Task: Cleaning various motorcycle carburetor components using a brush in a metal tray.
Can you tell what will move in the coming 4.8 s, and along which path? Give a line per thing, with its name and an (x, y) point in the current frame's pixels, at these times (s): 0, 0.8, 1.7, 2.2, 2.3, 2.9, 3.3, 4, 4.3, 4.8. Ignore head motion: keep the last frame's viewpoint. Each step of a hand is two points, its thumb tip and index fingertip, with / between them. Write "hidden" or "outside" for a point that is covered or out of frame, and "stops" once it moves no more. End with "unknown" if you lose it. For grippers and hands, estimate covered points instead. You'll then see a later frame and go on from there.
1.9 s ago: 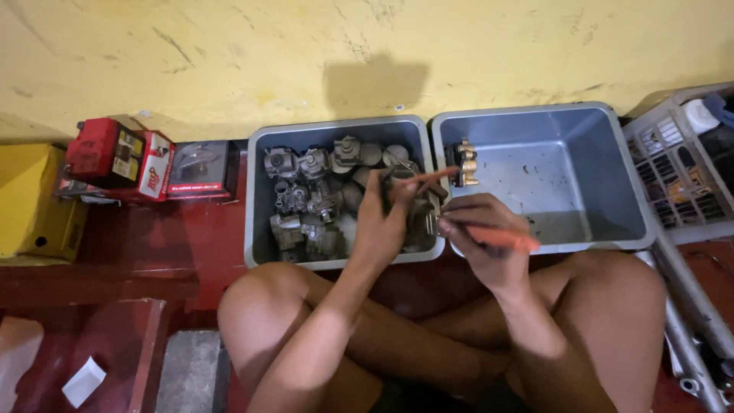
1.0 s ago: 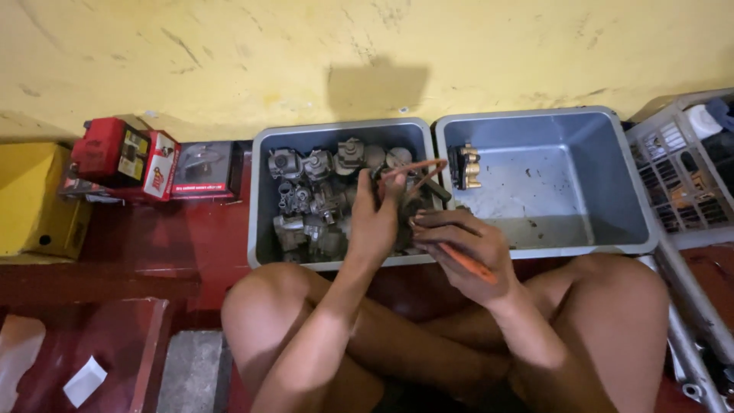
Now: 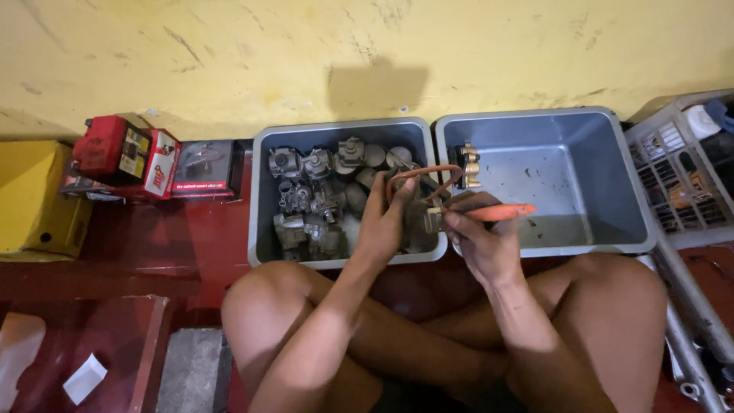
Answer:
orange-handled paintbrush: (473, 215) (445, 244) (434, 248) (430, 258) (429, 257) (444, 247) (421, 253) (418, 258) (419, 258) (430, 257)
left hand: (420, 175)/(395, 169) (398, 174)/(378, 173) (397, 170)/(381, 175) (397, 166)/(382, 178) (397, 160)/(379, 177) (409, 174)/(391, 182) (395, 167)/(387, 178) (390, 163)/(381, 179) (390, 167)/(378, 178) (378, 171)/(379, 172)
right hand: (447, 217)/(456, 211) (420, 224)/(423, 221) (421, 220)/(410, 210) (409, 234)/(403, 231) (411, 233)/(402, 225) (424, 221)/(419, 205) (403, 237)/(400, 216) (400, 238)/(394, 221) (400, 238)/(396, 222) (408, 241)/(398, 233)

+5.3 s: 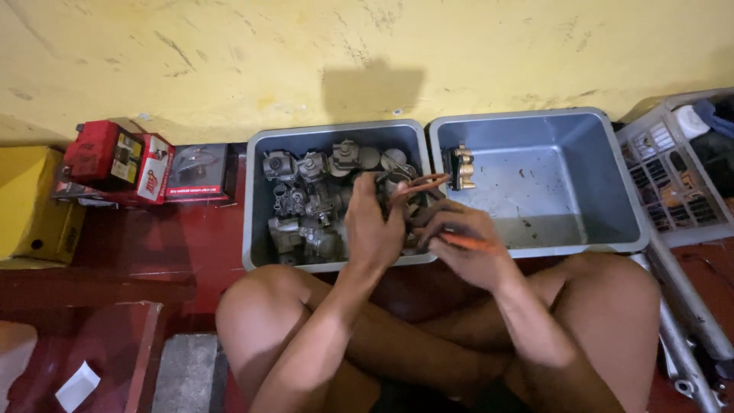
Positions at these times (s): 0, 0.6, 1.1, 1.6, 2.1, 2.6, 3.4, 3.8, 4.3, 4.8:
orange-handled paintbrush: (454, 240) (469, 217) (470, 215) (440, 250) (430, 261) (456, 246) (494, 201) (484, 229) (486, 227) (439, 218)
carburetor with orange hose: (405, 209) (409, 213) (410, 211) (402, 200) (407, 199) (408, 207) (397, 202) (394, 200) (389, 193) (402, 200)
left hand: (400, 187)/(385, 181) (391, 181)/(374, 178) (399, 180)/(381, 176) (388, 173)/(365, 175) (386, 173)/(387, 176) (399, 186)/(381, 180) (374, 174)/(376, 166) (366, 176)/(380, 168) (365, 161)/(358, 158) (374, 164)/(356, 160)
right hand: (422, 242)/(423, 242) (459, 231)/(461, 221) (434, 226)/(448, 217) (416, 226)/(414, 226) (429, 285)/(409, 231) (422, 250)/(422, 255) (467, 212)/(471, 195) (448, 219)/(452, 219) (450, 220)/(464, 215) (425, 222)/(423, 218)

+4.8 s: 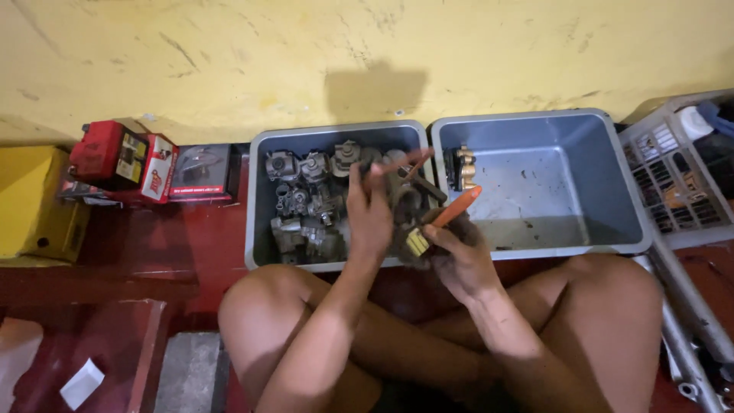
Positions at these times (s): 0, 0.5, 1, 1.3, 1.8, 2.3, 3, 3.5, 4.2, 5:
orange-handled paintbrush: (440, 220) (503, 202) (518, 221) (502, 238) (486, 249) (496, 232) (508, 220) (517, 209) (487, 233) (473, 213)
carburetor with orange hose: (404, 202) (403, 185) (395, 192) (418, 208) (420, 211) (418, 207) (413, 205) (422, 195) (423, 203) (403, 209)
left hand: (377, 167)/(359, 162) (391, 179)/(394, 168) (355, 165)/(393, 158) (411, 179)/(394, 165) (404, 186)/(413, 199) (408, 190)/(414, 187) (397, 176)/(395, 165) (417, 191)/(407, 157) (444, 227)/(415, 183) (376, 180)/(387, 177)
right hand: (427, 224)/(425, 220) (483, 200)/(483, 193) (476, 214)/(493, 205) (466, 215)/(470, 209) (453, 224)/(452, 226) (459, 216)/(465, 210) (465, 220)/(482, 214) (473, 207)/(483, 199) (449, 219)/(458, 215) (442, 221)/(449, 214)

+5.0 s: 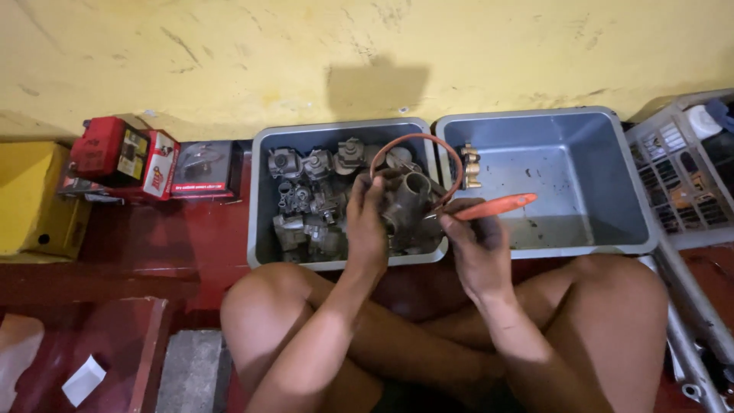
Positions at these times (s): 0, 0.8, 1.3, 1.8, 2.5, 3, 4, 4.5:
orange-handled paintbrush: (476, 211) (513, 236) (527, 206) (480, 232) (539, 205) (547, 193) (491, 204) (493, 200)
carburetor with orange hose: (405, 206) (430, 198) (426, 205) (421, 214) (432, 225) (435, 221) (428, 213) (434, 221)
left hand: (377, 177)/(389, 175) (436, 217)/(413, 189) (419, 204)/(413, 175) (435, 235)/(410, 157) (444, 245)/(431, 184) (457, 264)/(432, 192) (450, 231)/(429, 188) (453, 243)/(436, 201)
right hand: (444, 219)/(451, 211) (460, 225)/(478, 221) (484, 208)/(494, 201) (448, 223)/(454, 216) (500, 200)/(509, 199) (517, 190)/(522, 185) (471, 207)/(470, 191) (474, 206)/(471, 201)

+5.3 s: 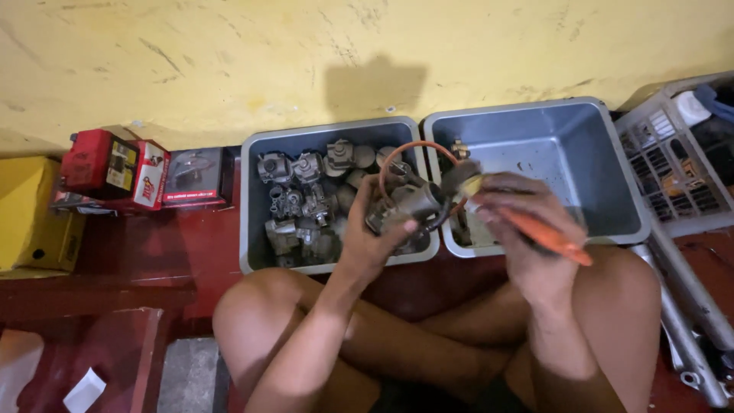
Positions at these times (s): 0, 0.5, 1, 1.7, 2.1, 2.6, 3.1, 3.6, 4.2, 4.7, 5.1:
orange-handled paintbrush: (518, 219) (531, 218) (520, 188) (481, 227) (483, 218) (530, 192) (487, 205) (517, 179) (472, 205) (501, 200) (495, 198)
carburetor with orange hose: (404, 210) (420, 231) (422, 227) (422, 226) (424, 231) (405, 198) (387, 187) (500, 167) (470, 214) (511, 204) (511, 204)
gray metal carburetor: (357, 181) (357, 181) (357, 181) (357, 181) (357, 181) (357, 181) (357, 181) (357, 181) (368, 194) (388, 177) (352, 185)
left hand: (422, 227)/(399, 183) (437, 259)/(417, 201) (444, 250)/(418, 194) (446, 259)/(417, 177) (444, 269)/(420, 170) (433, 215)/(389, 160) (349, 157)/(366, 160) (426, 203)/(408, 176) (389, 214)/(369, 172) (355, 163)/(362, 158) (309, 161)/(332, 153)
right hand: (473, 211)/(488, 207) (496, 236)/(500, 219) (521, 192)/(520, 192) (446, 218)/(458, 217) (463, 226)/(479, 224) (503, 188)/(521, 187) (459, 210)/(457, 215) (480, 185)/(510, 170) (467, 227)/(481, 213) (526, 172)/(496, 172) (485, 197)/(494, 192)

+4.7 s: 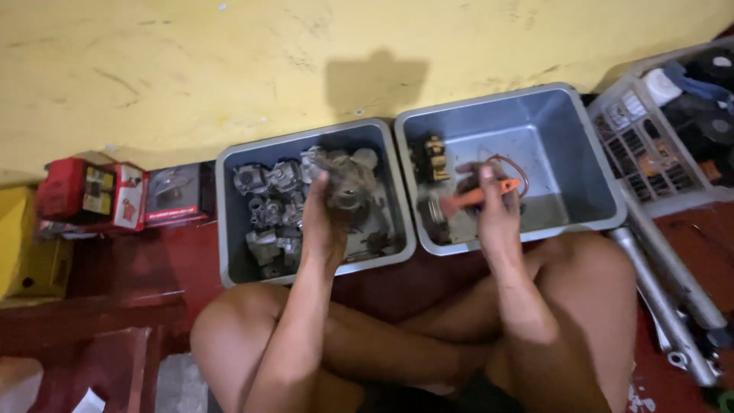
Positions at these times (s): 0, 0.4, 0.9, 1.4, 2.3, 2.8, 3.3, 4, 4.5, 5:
orange-handled paintbrush: (470, 197) (462, 197) (438, 210) (438, 216) (436, 235) (441, 233) (410, 264) (423, 219) (438, 234) (441, 234)
gray metal carburetor: (346, 187) (302, 201) (327, 208) (334, 220) (321, 235) (324, 232) (328, 228) (329, 220) (331, 228) (329, 220)
left hand: (324, 174)/(334, 167) (272, 178)/(295, 167) (309, 168)/(333, 172) (326, 185)/(345, 182) (344, 205)/(355, 201) (349, 200)/(361, 199) (338, 176)/(355, 184) (352, 191)/(346, 192) (363, 196)/(358, 199) (344, 192)/(353, 190)
right hand: (490, 168)/(464, 170) (452, 197)/(461, 190) (433, 209)/(440, 201) (438, 235)/(441, 221) (440, 246)/(447, 241) (431, 242)/(439, 240) (393, 275)/(388, 276) (423, 220)/(430, 218) (428, 240)/(436, 244) (425, 241)/(432, 238)

